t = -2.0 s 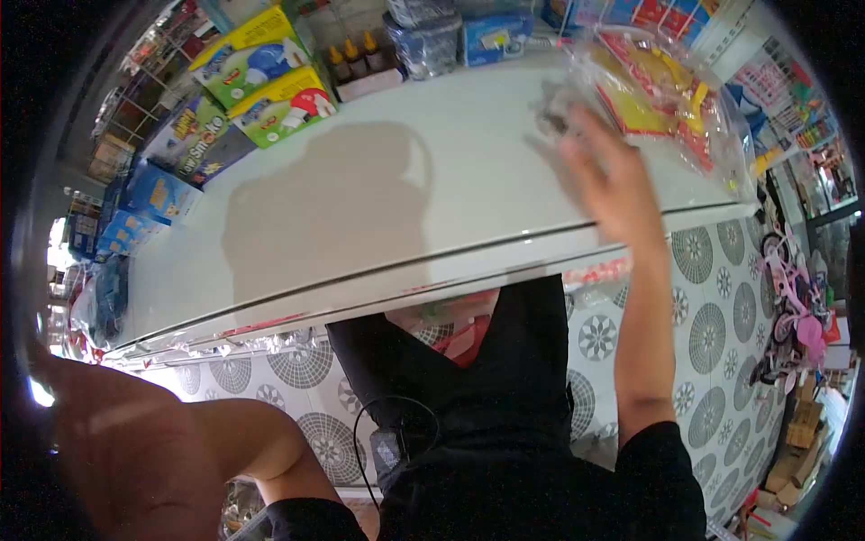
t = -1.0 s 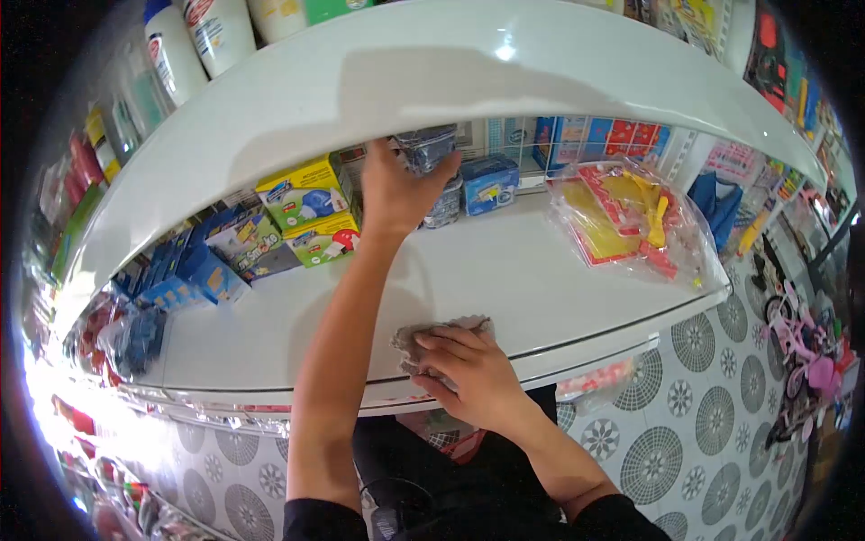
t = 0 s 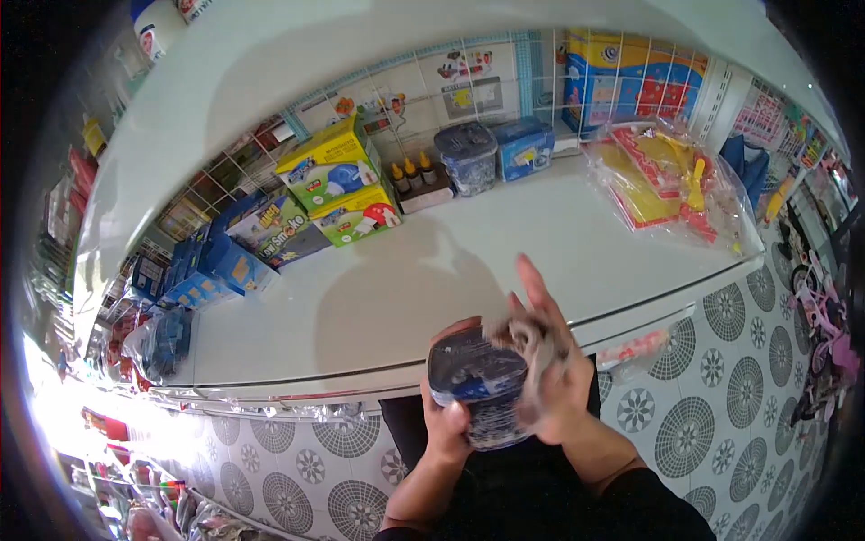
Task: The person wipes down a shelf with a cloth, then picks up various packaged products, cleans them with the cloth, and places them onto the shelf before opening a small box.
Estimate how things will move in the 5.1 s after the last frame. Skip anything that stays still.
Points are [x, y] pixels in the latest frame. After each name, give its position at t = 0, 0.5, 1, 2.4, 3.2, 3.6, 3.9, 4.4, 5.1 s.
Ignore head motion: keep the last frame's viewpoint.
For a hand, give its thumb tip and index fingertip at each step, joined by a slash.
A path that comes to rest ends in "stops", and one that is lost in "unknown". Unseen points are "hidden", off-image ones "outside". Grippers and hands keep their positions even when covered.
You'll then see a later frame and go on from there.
grey cleaning cloth: [535, 352] [492, 394] [470, 409] [526, 410] [542, 402] [462, 442] [512, 386] [551, 416] [610, 259]
dark blue lidded plastic tub: [478, 385] [451, 352] [445, 354] [476, 372] [476, 402] [447, 451] [479, 440] [498, 441] [257, 312]
left hand: [449, 397]/[456, 322] [408, 360]/[412, 306] [372, 358]/[427, 304] [449, 392]/[451, 339] [494, 466]/[444, 362] [492, 455]/[463, 406] [488, 500]/[435, 409] [476, 494]/[449, 385] [266, 314]/[216, 307]
right hand: [541, 378]/[515, 298] [500, 394]/[520, 313] [473, 425]/[486, 354] [512, 430]/[522, 360] [534, 417]/[512, 382] [467, 452]/[464, 387] [498, 418]/[473, 387] [548, 417]/[507, 372] [613, 263]/[617, 226]

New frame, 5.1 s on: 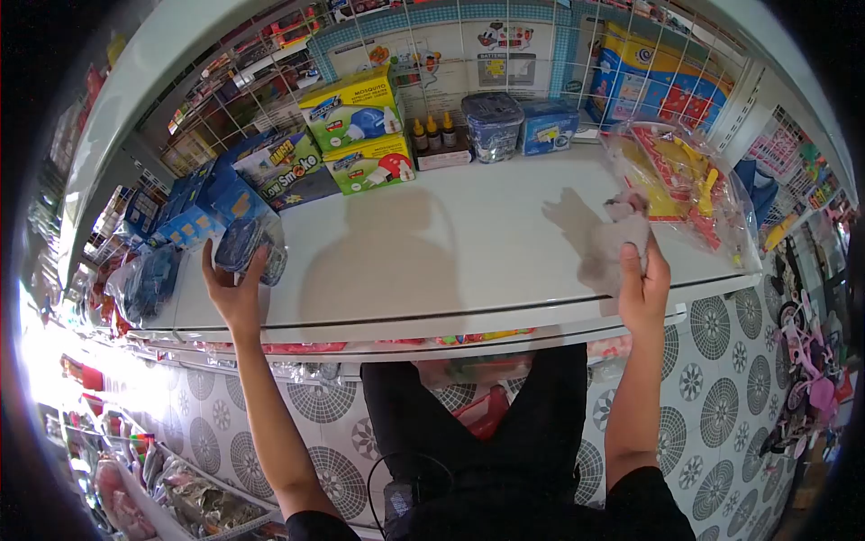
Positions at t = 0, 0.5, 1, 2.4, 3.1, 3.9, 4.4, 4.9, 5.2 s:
grey cleaning cloth: [622, 241] [624, 232] [509, 115] [590, 323] [530, 419] [522, 388] [523, 329] [512, 334] [548, 326]
dark blue lidded plastic tub: [492, 127] [492, 127] [487, 129] [461, 304] [468, 386] [450, 392] [483, 395] [499, 409] [508, 388]
left hand: [262, 253]/[210, 242] [447, 509]/[455, 478] [433, 501]/[444, 472] [496, 335]/[438, 255] [419, 413]/[459, 317] [384, 374]/[437, 334] [426, 384]/[453, 340] [430, 368]/[477, 350] [447, 369]/[464, 345]
right hand: [625, 244]/[632, 211] [640, 229]/[638, 209] [508, 127]/[518, 94] [608, 344]/[611, 255] [527, 405]/[575, 307] [517, 409]/[507, 336] [540, 350]/[498, 320] [540, 357]/[503, 332] [563, 348]/[529, 319]

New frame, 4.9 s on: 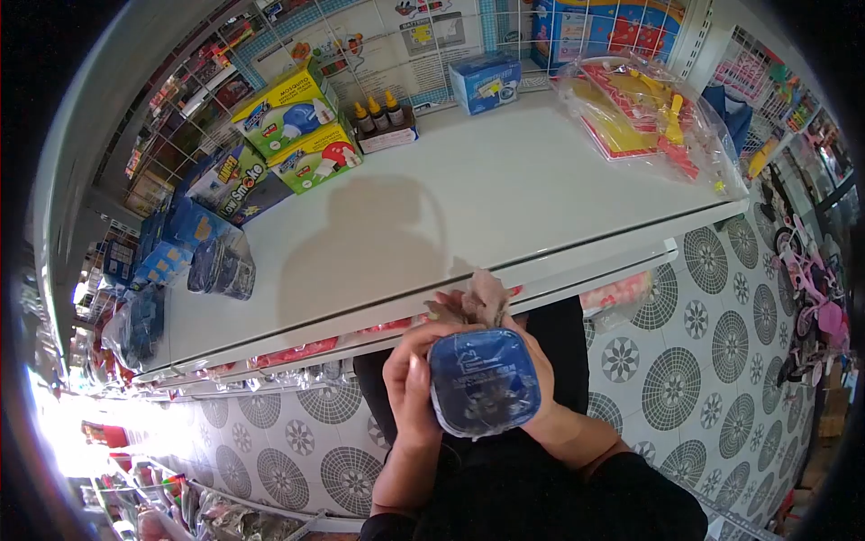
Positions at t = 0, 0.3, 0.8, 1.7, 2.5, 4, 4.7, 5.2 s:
grey cleaning cloth: [480, 300] [517, 286] [533, 355] [534, 294] [551, 317] [591, 245] [559, 204] [556, 200]
dark blue lidded plastic tub: [484, 381] [490, 358] [462, 348] [485, 353] [495, 389] [199, 289] [178, 250] [182, 312]
left hand: [394, 352]/[443, 324] [411, 349]/[429, 322] [393, 335]/[425, 285] [397, 370]/[433, 304] [487, 461]/[456, 336] [238, 276]/[160, 271] [168, 260]/[158, 247] [172, 315]/[164, 306]
right hand: [515, 320]/[470, 300] [537, 306]/[496, 282] [523, 379]/[527, 281] [536, 323]/[493, 305] [576, 316]/[518, 286] [600, 263]/[583, 221] [560, 211]/[560, 188] [561, 209]/[562, 187]

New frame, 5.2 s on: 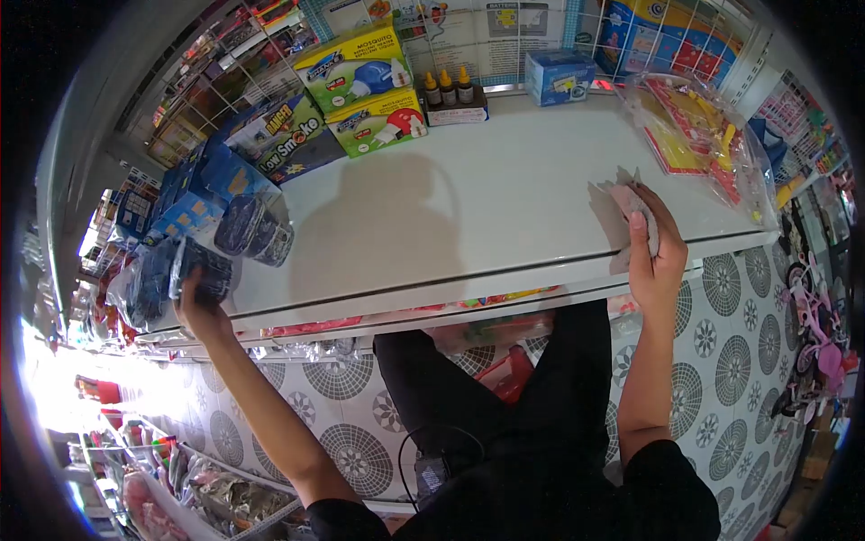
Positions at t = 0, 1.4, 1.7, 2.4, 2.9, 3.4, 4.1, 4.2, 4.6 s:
grey cleaning cloth: [629, 206] [622, 190] [623, 191] [594, 309] [573, 338] [547, 365] [597, 374] [588, 381] [581, 338]
small blue wrapped box: [560, 77] [571, 80] [581, 83] [504, 295] [520, 372] [526, 409] [540, 351] [543, 355] [541, 393]
left hand: [192, 274]/[182, 263] [555, 97]/[548, 53] [571, 102]/[567, 69] [452, 271]/[459, 242] [477, 350]/[473, 314] [520, 366]/[514, 346] [510, 338]/[467, 289] [513, 342]/[487, 288] [557, 398]/[520, 309]
right hand: [634, 215]/[634, 194] [617, 198]/[622, 171] [617, 197]/[622, 171] [631, 333]/[605, 266] [585, 427]/[570, 318] [574, 402]/[533, 329] [541, 415]/[591, 335] [535, 421]/[603, 358] [602, 401]/[551, 309]

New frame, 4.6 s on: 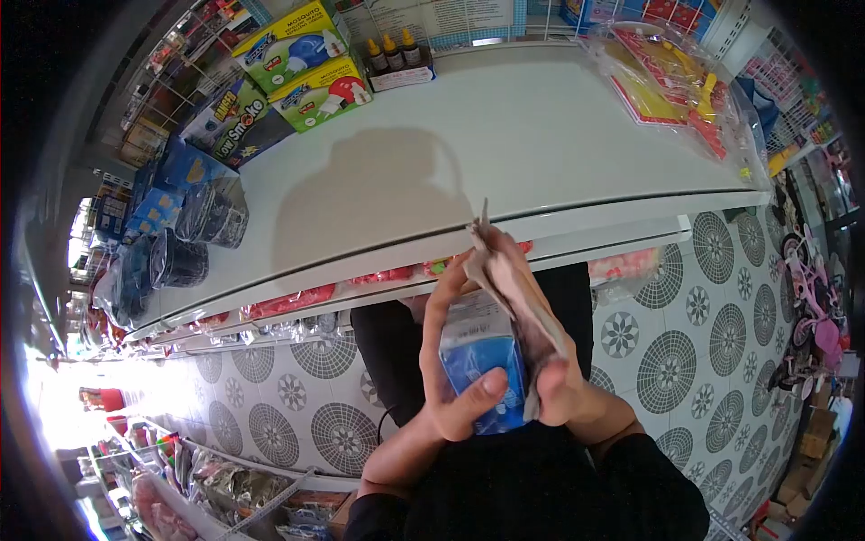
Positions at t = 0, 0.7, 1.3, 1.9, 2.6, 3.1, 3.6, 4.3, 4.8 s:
grey cleaning cloth: [516, 300] [490, 273] [489, 342] [517, 333] [522, 311] [547, 294] [544, 254] [513, 300] [529, 325]
small blue wrapped box: [481, 365] [502, 363] [431, 312] [456, 347] [444, 297] [461, 288] [508, 326] [468, 341] [481, 367]
left hand: [490, 372]/[459, 271] [516, 421]/[471, 285] [365, 282]/[383, 255] [450, 357]/[424, 301] [397, 320]/[361, 269] [472, 322]/[425, 281] [516, 367]/[471, 291] [473, 396]/[434, 299] [482, 420]/[442, 300]
right hand: [542, 378]/[484, 269] [554, 313]/[487, 251] [452, 413]/[495, 308] [527, 383]/[499, 272] [522, 379]/[514, 265] [535, 367]/[517, 271] [607, 277]/[537, 234] [510, 354]/[500, 276] [511, 340]/[574, 225]

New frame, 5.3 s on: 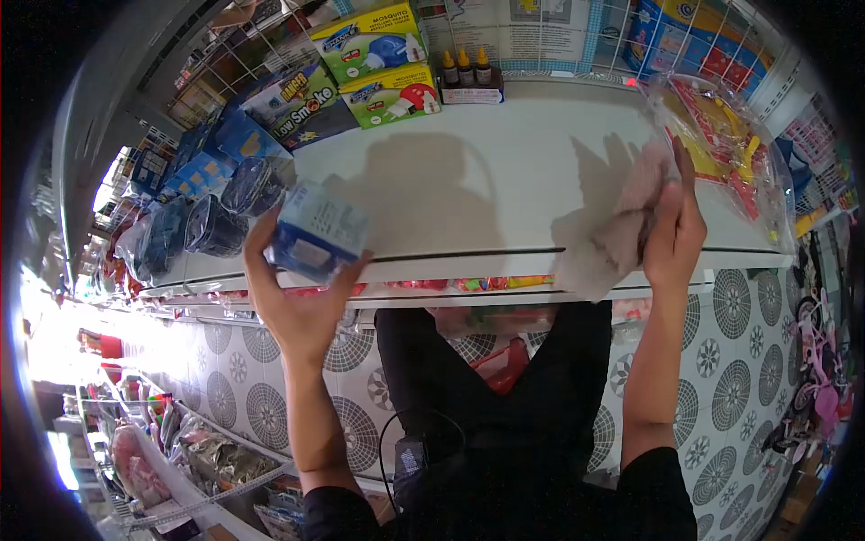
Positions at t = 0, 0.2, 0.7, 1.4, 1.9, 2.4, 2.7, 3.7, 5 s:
grey cleaning cloth: [619, 230] [593, 221] [599, 220] [600, 215] [601, 215] [577, 291] [556, 270] [524, 298] [559, 349]
small blue wrapped box: [319, 233] [322, 186] [337, 147] [331, 154] stops
yellow-green mosquito repellent box: [368, 42] [368, 42] [368, 42] [381, 40] [464, 233] [478, 269] [487, 315] [462, 337] [488, 322]
left hand: [356, 257]/[280, 216] [340, 212]/[295, 179] [331, 160]/[308, 138] [387, 61]/[367, 11] [440, 249]/[407, 186] [494, 317]/[473, 294] [486, 355]/[507, 358] [513, 385]/[439, 257] [439, 357]/[423, 281]
right hand: [672, 189]/[675, 151] [648, 186]/[649, 157] [645, 195]/[647, 166] [648, 192]/[652, 167] [658, 197]/[647, 195] [553, 391]/[558, 286] [587, 311]/[559, 240] [513, 469]/[485, 367] [540, 357]/[581, 272]

